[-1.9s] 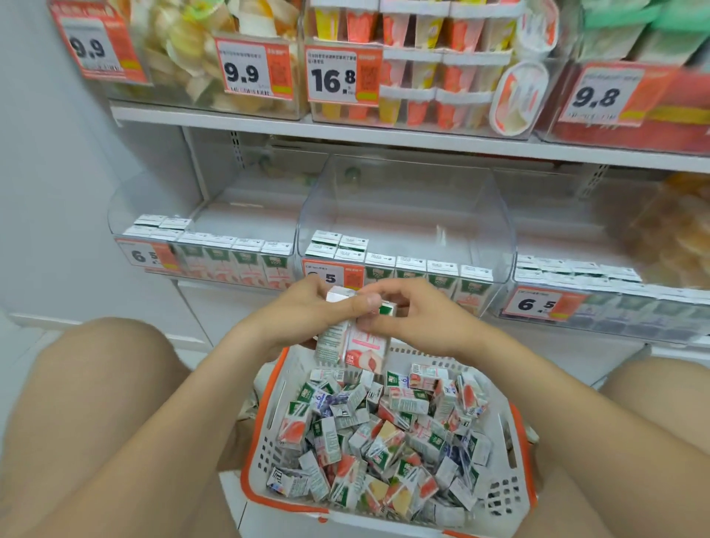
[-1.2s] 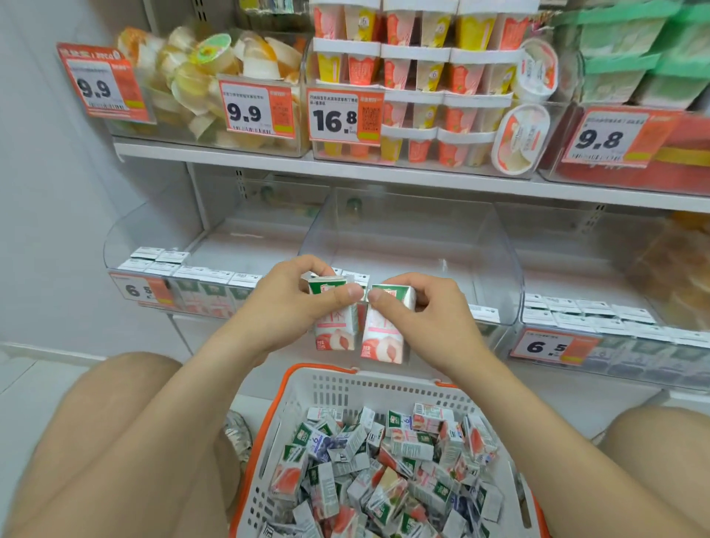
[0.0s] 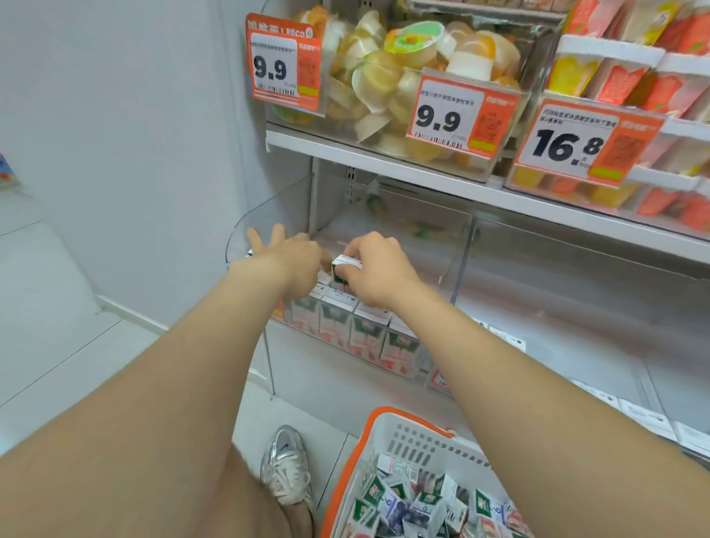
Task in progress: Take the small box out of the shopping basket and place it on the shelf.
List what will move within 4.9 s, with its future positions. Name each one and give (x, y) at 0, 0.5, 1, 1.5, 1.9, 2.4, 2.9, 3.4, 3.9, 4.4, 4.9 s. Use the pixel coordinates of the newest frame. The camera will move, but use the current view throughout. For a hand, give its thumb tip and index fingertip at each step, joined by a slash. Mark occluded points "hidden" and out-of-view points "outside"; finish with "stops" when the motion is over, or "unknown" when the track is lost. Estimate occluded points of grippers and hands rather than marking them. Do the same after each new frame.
pink peach juice carton: (346, 272) (349, 284) stops
purple grape juice carton: hidden hidden hidden hidden hidden hidden outside (459, 415) (364, 260) (329, 253) (404, 252)
pink peach juice carton: hidden hidden hidden hidden outside outside outside (527, 476) (430, 290) (374, 291) (381, 296)
left hand: (301, 269)/(331, 273) (312, 282)/(337, 261) (454, 503)/(463, 468) (420, 536)/(433, 530) outside/(431, 481) (449, 511)/(435, 524) outside/(456, 521) (459, 476)/(453, 386) (383, 291)/(353, 235) (351, 276)/(320, 231) (423, 299)/(395, 238)
right hand: (342, 265)/(351, 267) (377, 273)/(367, 272) (513, 519)/(498, 520) outside outside outside/(504, 526) outside/(512, 530) (534, 490)/(527, 414) (439, 302)/(446, 254) (384, 293)/(383, 281) (425, 227)/(421, 220)

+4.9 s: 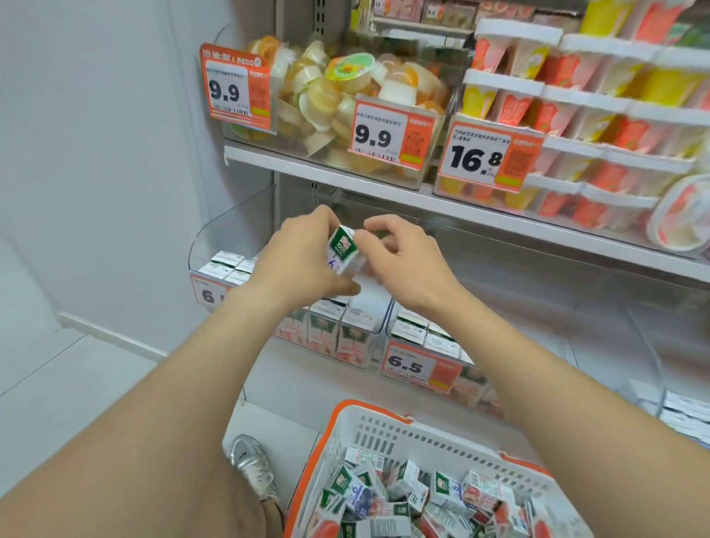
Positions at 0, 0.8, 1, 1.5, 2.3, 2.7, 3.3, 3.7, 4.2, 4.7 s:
purple grape juice carton: (344, 252) (605, 348) (698, 364) outside outside outside stops
orange juice carton: hidden hidden hidden hidden hidden hidden hidden outside outside (463, 516)
left hand: (363, 292)/(338, 240) (611, 339)/(594, 325) (660, 355)/(663, 365) outside outside outside outside outside outside (481, 536)/(471, 513)
right hand: (360, 230)/(360, 224) (603, 298)/(586, 307) (690, 309)/(698, 339) outside outside outside outside outside outside (515, 527)/(524, 526)

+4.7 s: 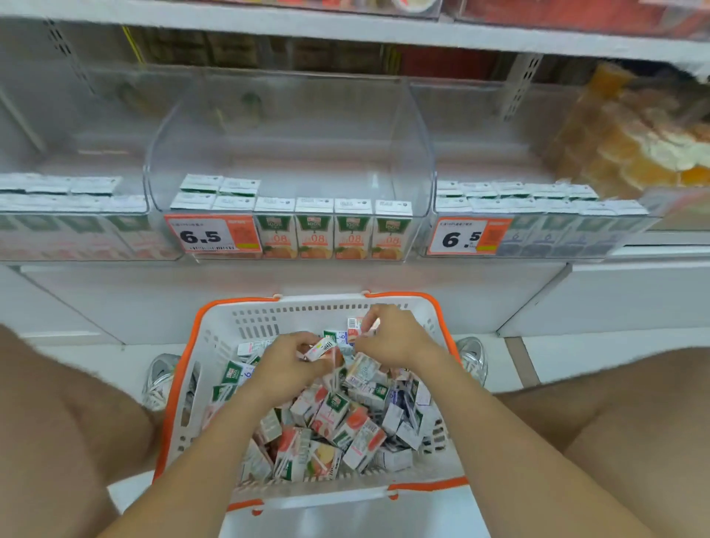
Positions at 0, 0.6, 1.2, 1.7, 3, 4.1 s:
orange juice carton: (321, 352) (235, 171) (243, 112) (290, 122) (313, 192) (316, 191)
orange juice carton: (368, 331) (331, 248) (302, 177) (279, 190) stops
left hand: (334, 360)/(326, 347) (244, 154)/(233, 158) (253, 125)/(237, 100) (275, 154)/(276, 122) (255, 235)/(271, 170) (255, 403)/(266, 388)
right hand: (360, 342)/(368, 338) (324, 208)/(338, 215) (268, 183)/(305, 177) (316, 84)/(309, 117) (308, 192)/(296, 184) (361, 375)/(355, 380)

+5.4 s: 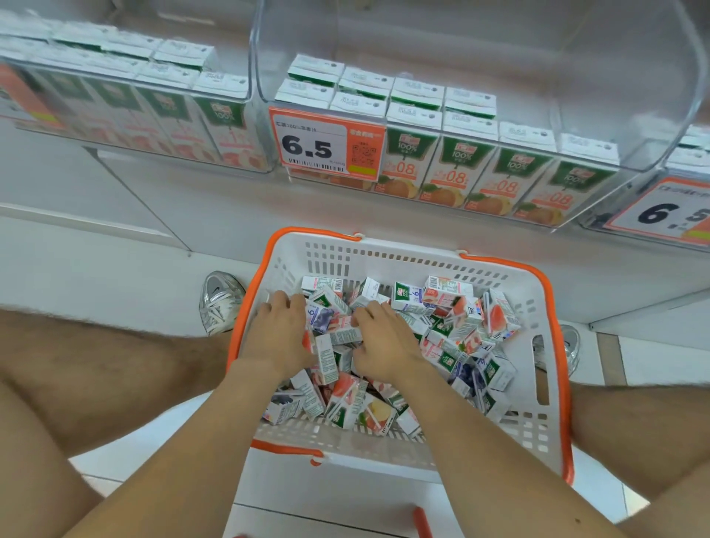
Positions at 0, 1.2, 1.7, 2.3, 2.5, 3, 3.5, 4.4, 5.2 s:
pink peach juice carton: hidden (308, 283) (270, 225) outside outside (243, 64) (227, 55) stops
purple grape juice carton: (317, 317) (355, 281) (357, 265) outside outside outside hidden outside hidden
left hand: (312, 356)/(301, 307) (347, 279)/(306, 265) (290, 184)/(284, 183) outside outside (188, 56)/(248, 48) outside/(502, 2) outside outside
right hand: (361, 347)/(355, 323) (369, 293)/(362, 284) (368, 253)/(384, 239) (356, 23)/outside outside (355, 6)/outside outside outside outside

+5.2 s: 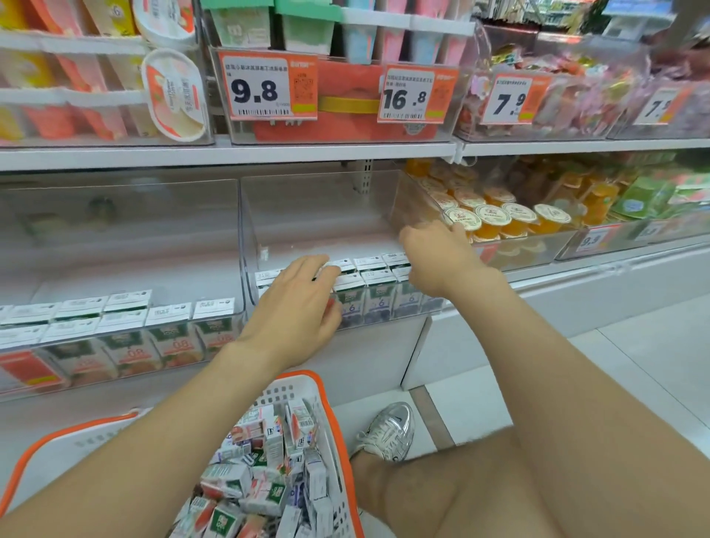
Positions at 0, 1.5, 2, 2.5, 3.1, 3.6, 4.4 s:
pink peach juice carton: hidden hidden outside (103, 489) (63, 461) outside outside
pink peach juice carton: hidden outside outside (181, 446) (97, 449) outside outside
left hand: (332, 301)/(334, 274) outside outside (55, 489)/(74, 497) (22, 519)/(32, 456) outside outside
right hand: (422, 262)/(412, 252) outside/(237, 536) (210, 516)/(228, 509) (194, 459)/(182, 455) (61, 459)/(89, 423) outside outside

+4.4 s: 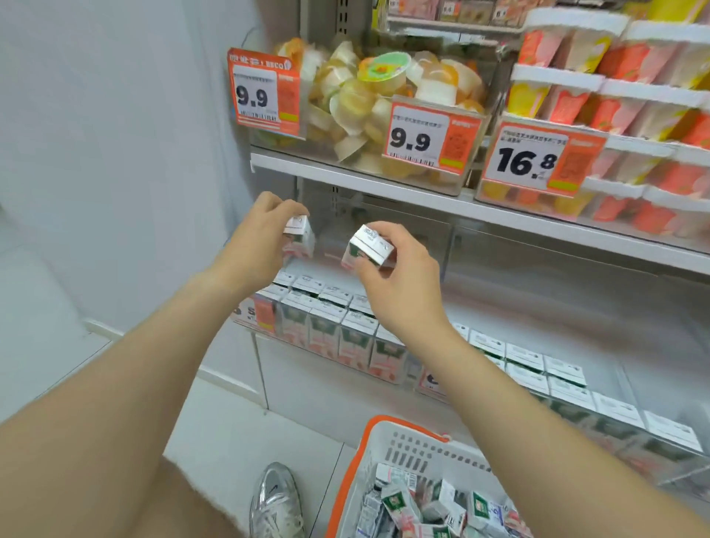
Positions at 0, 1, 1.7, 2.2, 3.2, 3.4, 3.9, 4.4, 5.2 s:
pink peach juice carton: (297, 236) (272, 259) (268, 258) (268, 258) (268, 258) (268, 258) (268, 258) (268, 258) hidden
pink peach juice carton: (367, 249) (299, 267) (286, 266) (294, 269) (294, 269) (294, 269) (294, 269) (294, 269) hidden
purple grape juice carton: hidden hidden hidden hidden hidden hidden (428, 534) (445, 467) (280, 259)
pink peach juice carton: outside outside outside outside outside (424, 534) (459, 532) (476, 467) (330, 262)
left hand: (273, 245)/(303, 216) (230, 250)/(264, 231) (278, 289)/(269, 283) (429, 414)/(428, 405) outside outside (426, 518)/(405, 519) (467, 423)/(424, 433) (264, 220)/(250, 258)
right hand: (356, 258)/(361, 230) (294, 261)/(313, 262) (291, 249)/(293, 267) (452, 457)/(468, 469) outside/(387, 534) outside outside/(452, 524) (491, 441)/(471, 416) (331, 268)/(331, 250)

